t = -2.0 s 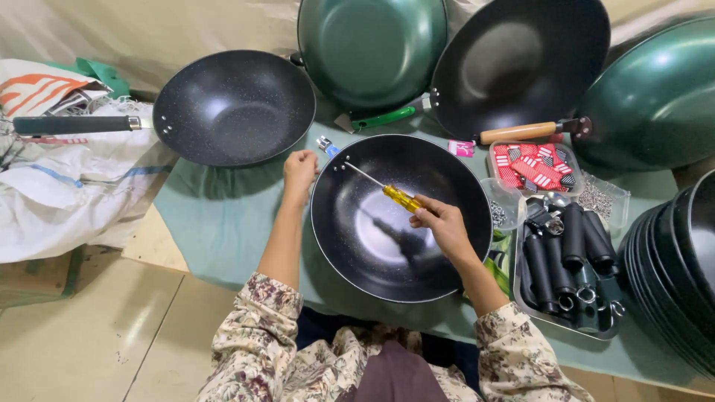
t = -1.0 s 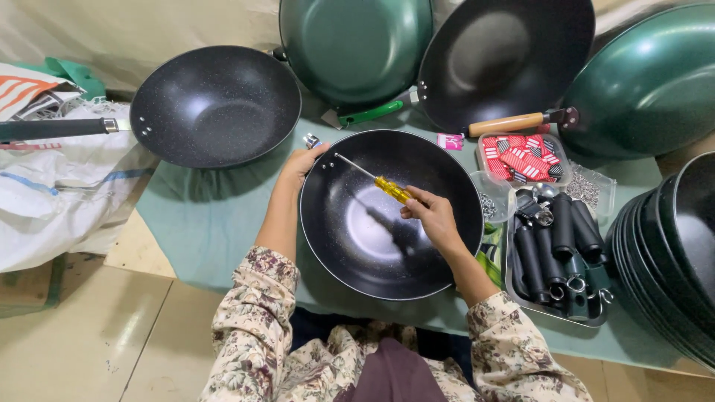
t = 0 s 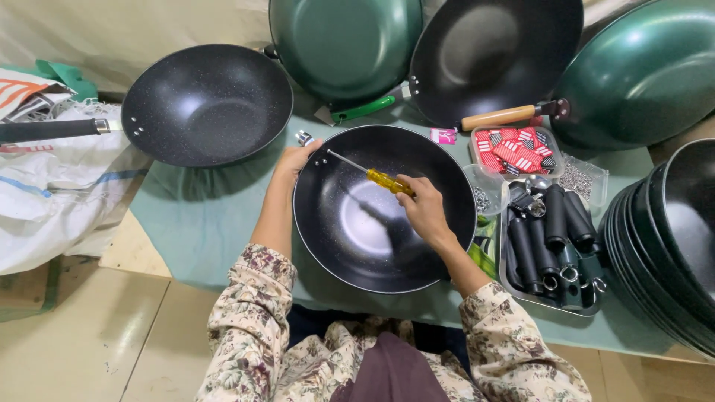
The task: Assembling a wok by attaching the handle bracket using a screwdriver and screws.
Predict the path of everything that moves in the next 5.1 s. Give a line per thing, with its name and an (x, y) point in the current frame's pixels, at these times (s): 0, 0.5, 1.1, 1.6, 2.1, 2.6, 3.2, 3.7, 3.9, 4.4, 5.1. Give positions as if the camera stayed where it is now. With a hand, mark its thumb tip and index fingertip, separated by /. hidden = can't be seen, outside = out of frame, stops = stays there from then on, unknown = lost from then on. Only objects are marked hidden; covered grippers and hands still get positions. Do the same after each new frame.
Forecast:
left hand: (329, 143)/(317, 155) (328, 145)/(315, 156) (324, 147)/(313, 160) (319, 151)/(311, 165) stops
right hand: (399, 193)/(400, 175) (410, 174)/(407, 168) (413, 168)/(412, 161) (412, 166)/(410, 160) (409, 170)/(410, 160) (409, 174)/(410, 164) (409, 177)/(409, 169) (409, 176)/(410, 166) (408, 170)/(407, 168) (404, 178)/(406, 171) (405, 176)/(403, 173)

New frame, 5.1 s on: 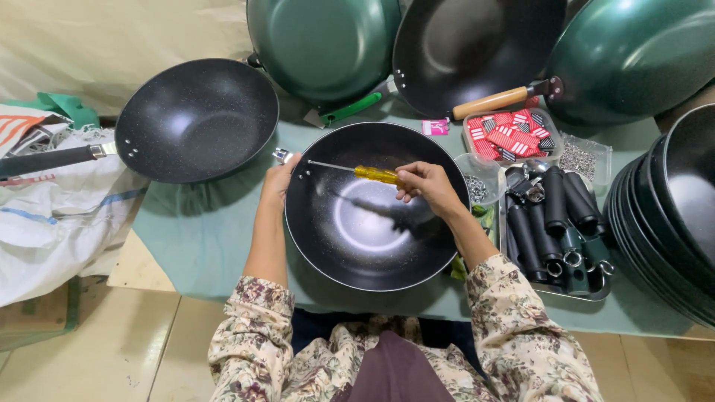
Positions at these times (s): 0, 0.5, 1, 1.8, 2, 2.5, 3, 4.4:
left hand: (306, 156)/(301, 169) (308, 155)/(304, 170) (303, 155)/(300, 167) (304, 153)/(300, 168) (304, 153)/(300, 168) (301, 154)/(298, 169) (291, 161)/(297, 162) (289, 168)/(291, 170)
right hand: (398, 175)/(396, 171) (400, 171)/(400, 165) (398, 161)/(397, 151) (398, 157)/(396, 153) (397, 166)/(396, 152) (393, 169)/(393, 157) (396, 166)/(396, 153) (393, 157)/(395, 158)

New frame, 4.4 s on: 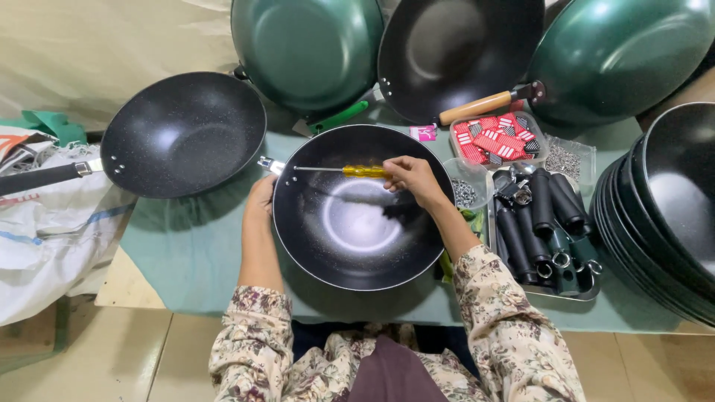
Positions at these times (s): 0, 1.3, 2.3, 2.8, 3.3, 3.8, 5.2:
right hand: (383, 164)/(385, 165) (384, 172)/(382, 168) (382, 169)/(380, 167) (383, 175)/(382, 164) (382, 175)/(382, 166) (383, 180)/(381, 172) (382, 185)/(381, 177)

